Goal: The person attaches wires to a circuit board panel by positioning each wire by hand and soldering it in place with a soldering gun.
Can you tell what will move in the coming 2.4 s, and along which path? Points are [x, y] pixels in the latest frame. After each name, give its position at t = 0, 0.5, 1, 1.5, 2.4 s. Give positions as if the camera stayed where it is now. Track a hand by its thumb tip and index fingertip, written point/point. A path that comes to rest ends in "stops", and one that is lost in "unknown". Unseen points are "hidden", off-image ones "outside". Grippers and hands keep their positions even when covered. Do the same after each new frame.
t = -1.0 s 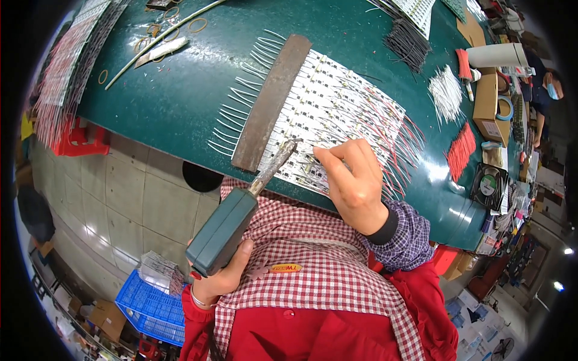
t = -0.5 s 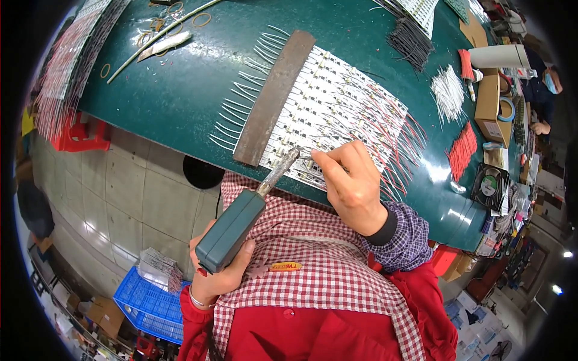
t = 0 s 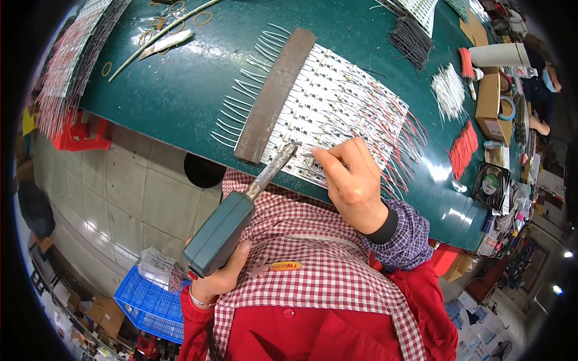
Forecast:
thin white wire: [308, 154] [306, 159] [304, 164] [303, 163] [299, 169]
left hand: [241, 247]/[239, 229] [246, 251]/[237, 237] [249, 250]/[244, 236] [243, 253]/[237, 241] [245, 255]/[240, 242]

